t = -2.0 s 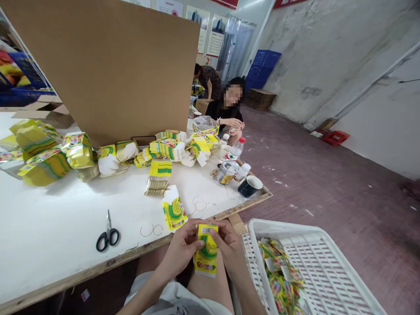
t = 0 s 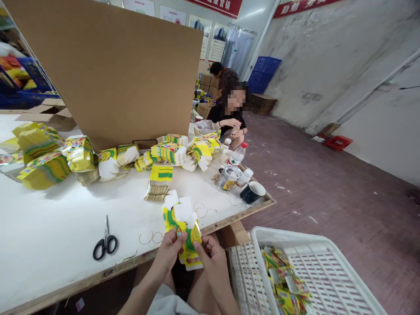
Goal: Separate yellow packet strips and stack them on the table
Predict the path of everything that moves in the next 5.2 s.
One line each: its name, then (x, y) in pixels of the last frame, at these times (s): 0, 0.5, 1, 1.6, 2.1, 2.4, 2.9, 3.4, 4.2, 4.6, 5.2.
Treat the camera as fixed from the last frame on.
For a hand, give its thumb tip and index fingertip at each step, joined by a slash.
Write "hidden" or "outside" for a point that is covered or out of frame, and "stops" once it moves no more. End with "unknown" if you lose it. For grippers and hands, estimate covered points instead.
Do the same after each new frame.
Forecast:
yellow and green paper carton: (190, 238) (198, 257) (201, 260) (197, 258) (204, 265) (267, 247) hidden hidden hidden hidden hidden
yellow and green paper carton: (170, 213) (170, 213) (170, 213) (170, 213) (170, 213) (173, 215) (179, 221) (186, 238) (191, 240) (190, 241) (189, 258)
left hand: (189, 231)/(190, 227) (195, 251)/(193, 231) (197, 254)/(197, 229) (196, 251)/(197, 227) (203, 256)/(203, 232) (183, 241)/(185, 222) (181, 242)/(184, 225) (179, 230)/(189, 227) (188, 233)/(185, 221) (187, 238)/(182, 218) (192, 267)/(188, 243)
right hand: (194, 242)/(195, 243) (206, 241)/(204, 231) (215, 236)/(208, 232) (202, 244)/(201, 228) (207, 239)/(203, 233) (249, 237)/(249, 230) (189, 224)/(190, 217) (196, 238)/(195, 235) (195, 239)/(195, 241) (194, 242)/(199, 225) (199, 242)/(198, 241)

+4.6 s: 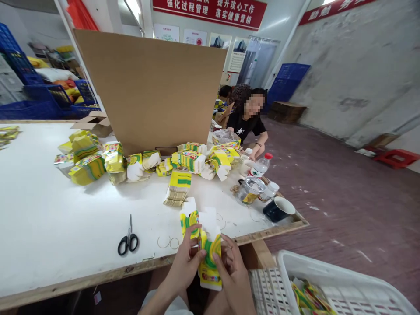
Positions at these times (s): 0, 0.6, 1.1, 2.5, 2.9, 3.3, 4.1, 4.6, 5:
yellow and green paper carton: (211, 252) (210, 270) (211, 272) (240, 296) (352, 310) hidden hidden hidden hidden
yellow and green paper carton: (189, 220) (189, 220) (189, 220) (189, 220) (192, 222) (195, 231) (212, 264) (214, 257) (216, 257)
left hand: (208, 248)/(201, 227) (213, 280)/(208, 254) (210, 275)/(214, 250) (236, 275)/(238, 265) (200, 249)/(201, 228) (196, 255)/(203, 242) (210, 253)/(217, 244) (213, 252)/(217, 247) (213, 259)/(204, 232)
right hand: (214, 254)/(219, 236) (220, 255)/(218, 254) (226, 260)/(218, 248) (240, 271)/(236, 261) (324, 289)/(325, 276) (224, 250)/(220, 248) (219, 254)/(215, 254) (217, 261)/(215, 256) (221, 260)/(226, 243)

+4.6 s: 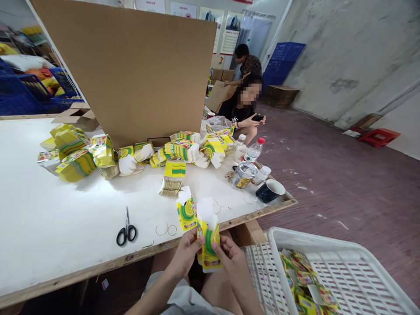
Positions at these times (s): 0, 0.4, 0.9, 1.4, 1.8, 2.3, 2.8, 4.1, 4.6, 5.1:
yellow and green paper carton: (209, 239) (211, 239) (217, 257) (212, 253) (215, 257) (313, 262) hidden hidden hidden hidden
yellow and green paper carton: (186, 211) (186, 211) (186, 211) (186, 211) (186, 211) (187, 209) (187, 211) (200, 228) (202, 237) (209, 242)
left hand: (208, 235)/(212, 230) (208, 241)/(200, 217) (216, 261)/(208, 224) (212, 253)/(212, 226) (215, 253)/(213, 228) (197, 239)/(199, 215) (195, 246)/(202, 228) (201, 230)/(204, 224) (201, 227)/(202, 229) (206, 236)/(202, 219)
right hand: (212, 243)/(211, 238) (216, 241)/(221, 226) (224, 237)/(223, 235) (217, 240)/(216, 225) (222, 235)/(218, 225) (297, 248)/(295, 239) (205, 228)/(204, 225) (205, 238)/(205, 238) (209, 238)/(210, 237) (216, 238)/(218, 222)

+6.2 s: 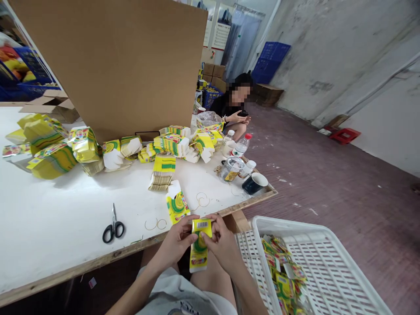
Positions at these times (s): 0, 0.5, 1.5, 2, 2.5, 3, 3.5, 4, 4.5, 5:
yellow and green paper carton: (200, 244) (214, 248) hidden hidden hidden hidden hidden hidden hidden hidden
yellow and green paper carton: (177, 205) (177, 205) (185, 205) (194, 214) (196, 212) (206, 239) (211, 239) (211, 243) (244, 243) hidden
left hand: (202, 236)/(203, 217) (207, 238)/(207, 217) (178, 214)/(178, 205) (194, 215)/(198, 210) (194, 211)/(190, 205) (202, 236)/(201, 221) (204, 232)/(205, 214) (206, 232)/(207, 214) (202, 227)/(202, 210) (187, 228)/(187, 207)
right hand: (204, 232)/(205, 218) (224, 228)/(223, 224) (195, 208)/(195, 208) unknown

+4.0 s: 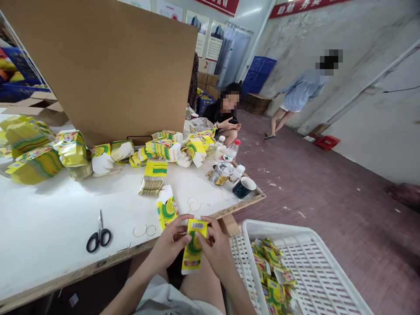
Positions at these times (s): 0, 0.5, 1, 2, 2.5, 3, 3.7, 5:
yellow and green paper carton: (194, 245) (227, 245) hidden hidden hidden hidden hidden hidden
yellow and green paper carton: (167, 209) (167, 209) (169, 209) (176, 224) (181, 228) (183, 234) (186, 243) hidden
yellow and green paper carton: hidden hidden hidden (162, 207) (162, 207) (162, 207) (162, 207) (172, 216)
left hand: (194, 236)/(195, 218) (191, 232)/(191, 214) (176, 233)/(178, 212) (174, 220)/(179, 214) (181, 221)/(177, 210) (180, 229)/(181, 209) (186, 237)/(188, 216) (176, 238)/(180, 222)
right hand: (199, 231)/(200, 220) (232, 231)/(229, 226) (184, 218)/(184, 210) (186, 226)/(185, 224) (185, 229)/(185, 233) unknown

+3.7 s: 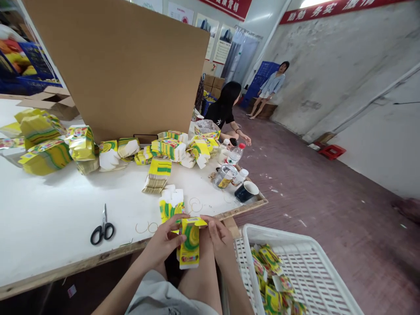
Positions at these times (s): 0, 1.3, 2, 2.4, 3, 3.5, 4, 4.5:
yellow and green paper carton: (173, 207) (177, 215) (179, 230) (185, 230) (188, 249) (188, 243) stops
left hand: (189, 237)/(191, 215) (178, 237)/(182, 221) (183, 226)/(186, 217) (187, 229)/(181, 212) (189, 247)/(189, 220) (190, 241)/(193, 222) (191, 237)/(193, 218) (192, 238)/(193, 216)
right hand: (206, 222)/(201, 217) (185, 217)/(188, 211) (188, 231)/(188, 225) (191, 230)/(194, 227) (199, 231)/(197, 237) (195, 234)/(195, 222) stops

